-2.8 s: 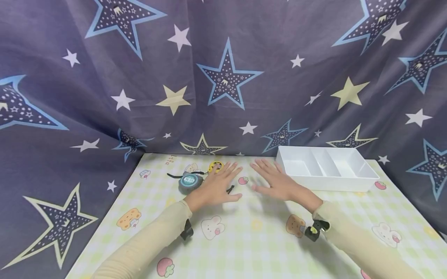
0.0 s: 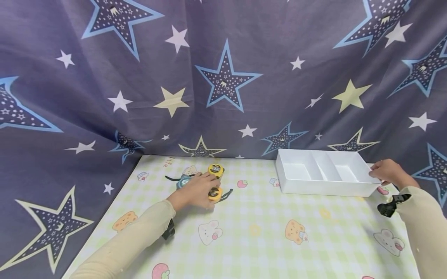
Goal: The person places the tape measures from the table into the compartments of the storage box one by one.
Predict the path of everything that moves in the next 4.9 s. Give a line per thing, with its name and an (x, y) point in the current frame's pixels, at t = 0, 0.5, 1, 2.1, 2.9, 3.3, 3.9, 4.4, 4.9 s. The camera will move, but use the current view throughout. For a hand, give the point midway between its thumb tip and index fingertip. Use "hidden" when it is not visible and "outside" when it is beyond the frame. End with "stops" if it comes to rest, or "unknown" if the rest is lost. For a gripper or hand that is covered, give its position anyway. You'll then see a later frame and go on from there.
orange tape measure: (214, 195) (215, 195) (215, 195) (214, 194) (215, 194) (215, 194) (215, 194) (214, 183) (226, 163)
left hand: (212, 194) (211, 195) (212, 195) (212, 195) (211, 195) (211, 195) (212, 194) (211, 184) (222, 165)

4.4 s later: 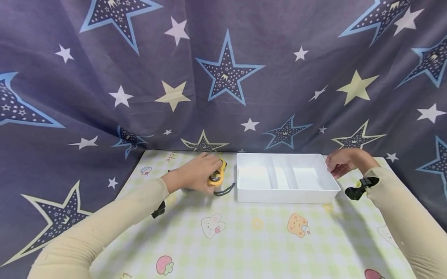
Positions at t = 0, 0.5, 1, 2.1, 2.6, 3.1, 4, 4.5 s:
orange tape measure: (216, 178) (228, 158) (249, 143) (264, 150) (263, 158) (263, 161) (261, 165) (260, 166)
left hand: (213, 179) (223, 160) (244, 144) (258, 152) (257, 159) (257, 162) (255, 166) (255, 167)

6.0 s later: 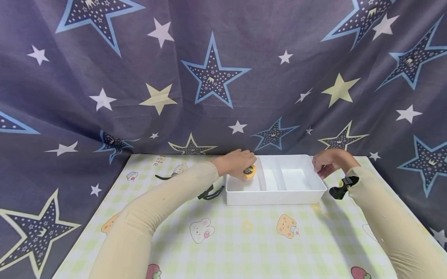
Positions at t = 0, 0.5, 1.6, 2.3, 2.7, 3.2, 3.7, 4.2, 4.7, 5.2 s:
left hand: (245, 171) (245, 172) (244, 169) (248, 167) (248, 169) (248, 170) (248, 168) (235, 160) (209, 159) (189, 175)

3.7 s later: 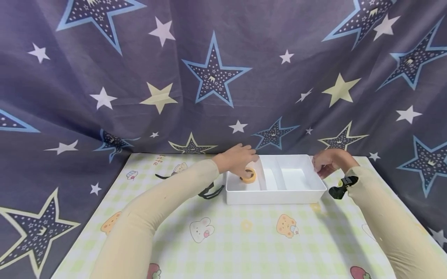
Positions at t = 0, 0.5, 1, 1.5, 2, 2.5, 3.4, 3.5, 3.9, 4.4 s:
left hand: (249, 167) (236, 160) (210, 158) (189, 174) (186, 175) (196, 170) (208, 169) stops

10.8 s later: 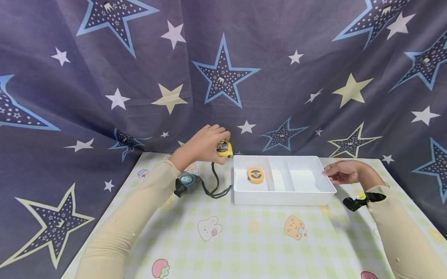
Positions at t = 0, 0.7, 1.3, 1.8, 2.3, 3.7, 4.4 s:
yellow tape measure with black strap: (224, 149) (228, 149) (237, 140) (257, 128) (277, 123) (302, 129) (295, 148)
left hand: (219, 151) (223, 150) (233, 142) (251, 130) (270, 126) (296, 130) (290, 149)

